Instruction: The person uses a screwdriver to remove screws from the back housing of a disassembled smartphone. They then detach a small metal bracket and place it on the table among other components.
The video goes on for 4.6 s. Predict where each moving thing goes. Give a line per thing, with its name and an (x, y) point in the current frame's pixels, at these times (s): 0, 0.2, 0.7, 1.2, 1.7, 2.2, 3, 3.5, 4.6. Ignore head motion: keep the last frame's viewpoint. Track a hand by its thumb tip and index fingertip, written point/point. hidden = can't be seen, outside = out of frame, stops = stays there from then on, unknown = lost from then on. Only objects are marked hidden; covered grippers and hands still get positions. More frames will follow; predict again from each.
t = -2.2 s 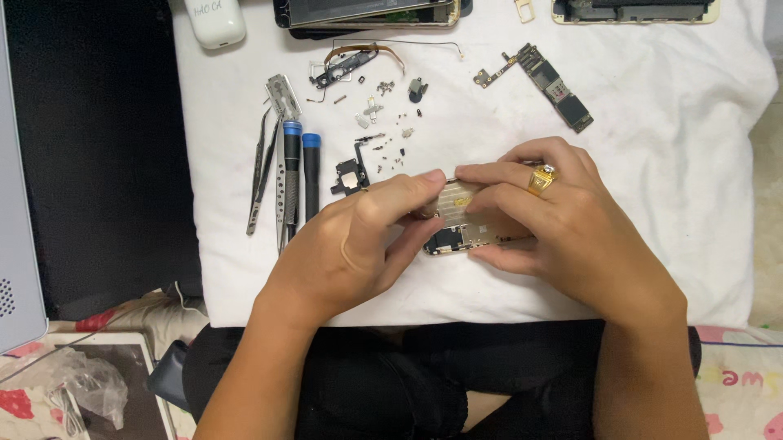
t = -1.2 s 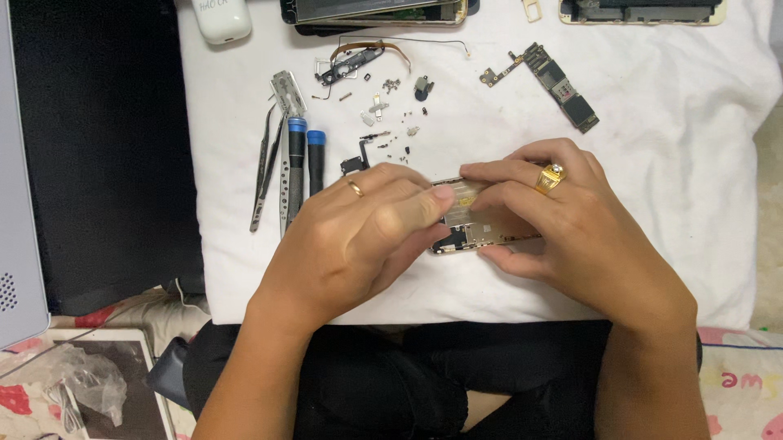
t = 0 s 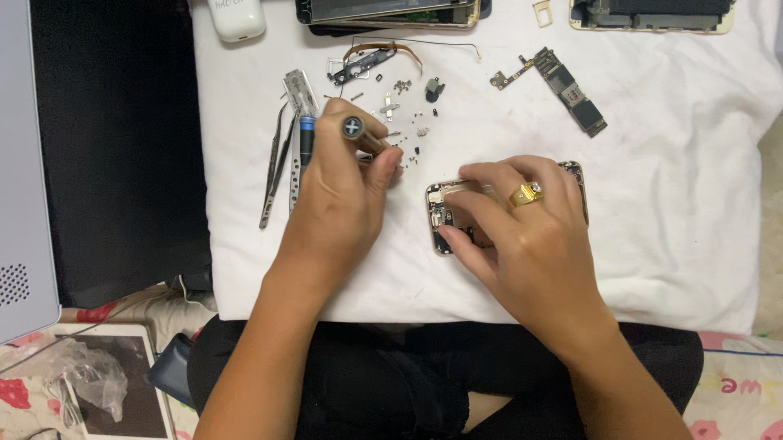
gold phone back housing: (504, 208) (506, 208) (508, 207) (507, 209) (507, 209) (507, 209) (507, 209) (507, 209) (567, 198)
gold precision screwdriver: (366, 139) (374, 143) (321, 144) (445, 230) (429, 228) (380, 159) (376, 163) (341, 171) (315, 171)
small metal bracket: hidden hidden hidden (458, 232) (454, 230) (396, 153) (393, 162) (391, 173) (391, 173)
left hand: (391, 147)/(372, 135) (398, 151)/(383, 138) (348, 140)/(330, 124) (439, 222)/(461, 211) (439, 231)/(436, 227) (382, 171)/(374, 163) (365, 173)/(356, 173) (338, 161)/(376, 173) (308, 158)/(347, 167)
right hand: (444, 224)/(451, 201) (441, 218)/(450, 202) (444, 216)/(456, 214) (465, 233)/(486, 244) (456, 239)/(499, 229) (522, 178)/(521, 182) (519, 179)/(515, 186) (514, 254)/(493, 184) (609, 130)/(649, 94)

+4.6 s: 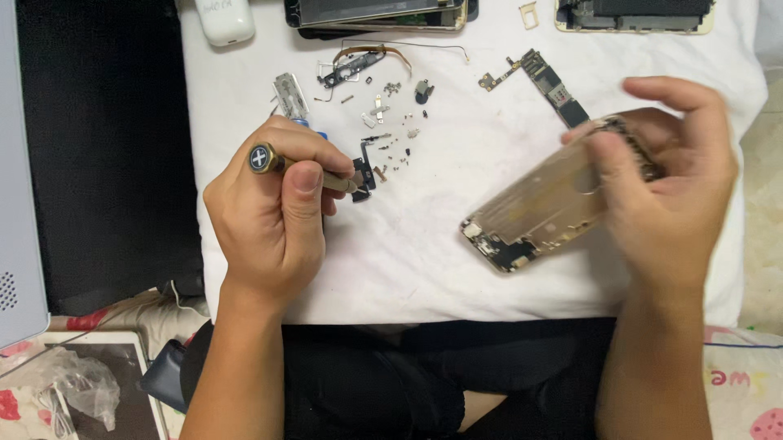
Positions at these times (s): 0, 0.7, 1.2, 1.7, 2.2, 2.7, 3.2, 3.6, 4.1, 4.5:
gold phone back housing: (553, 196) (487, 196) (492, 165) (503, 156) stops
gold precision screwdriver: (306, 174) (382, 188) (429, 211) hidden hidden hidden hidden hidden (379, 164) (380, 169)
left hand: (298, 161)/(338, 169) (410, 200)/(398, 147) (444, 224)/(432, 178) (452, 220)/(441, 191) (468, 226)/(494, 211) (452, 208)/(480, 206) (465, 221)/(482, 200) (451, 216)/(458, 183) (401, 168)/(389, 157) (403, 171)/(388, 161)
right hand: (594, 128)/(631, 94) (478, 283)/(470, 178) (474, 250)/(480, 170) (471, 248)/(482, 166) (466, 242)/(482, 166) (470, 250)/(480, 165) stops

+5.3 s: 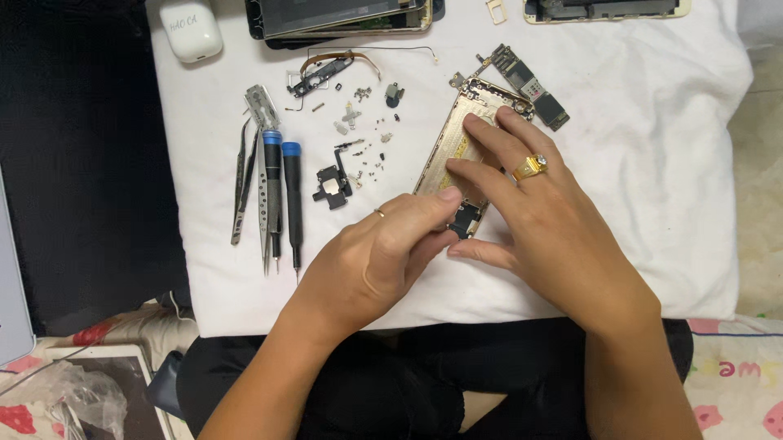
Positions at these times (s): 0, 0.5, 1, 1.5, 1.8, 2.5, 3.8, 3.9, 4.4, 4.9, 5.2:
gold precision screwdriver: hidden hidden hidden hidden hidden (334, 167) (408, 219) (408, 219) hidden hidden hidden
left hand: (444, 231)/(440, 199) (443, 252)/(469, 223) (449, 222)/(467, 212) (450, 227)/(462, 206) (451, 223)/(464, 203) (355, 176)/(344, 161) (420, 223)/(400, 190) (421, 224)/(396, 190) (417, 227)/(428, 204) (422, 238)/(440, 217) (430, 228)/(433, 216)

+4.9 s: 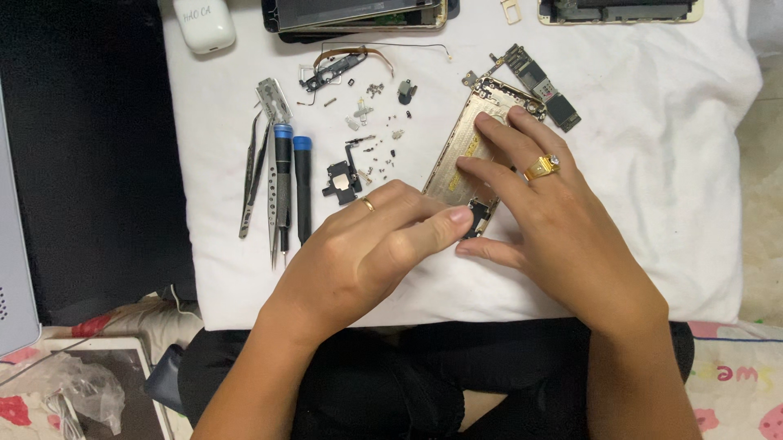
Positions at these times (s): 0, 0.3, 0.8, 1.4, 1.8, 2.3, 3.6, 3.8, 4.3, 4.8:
gold precision screwdriver: hidden hidden hidden hidden hidden (341, 161) (334, 156) (357, 159) (343, 163) (392, 186)
left hand: (436, 234)/(457, 213) (443, 225)/(451, 212) (442, 222)/(439, 207) (444, 226)/(443, 194) (433, 220)/(432, 179) (371, 169)/(357, 156) (366, 157)/(352, 147) (380, 163)/(373, 152) (367, 166)/(352, 150) (411, 207)/(371, 139)

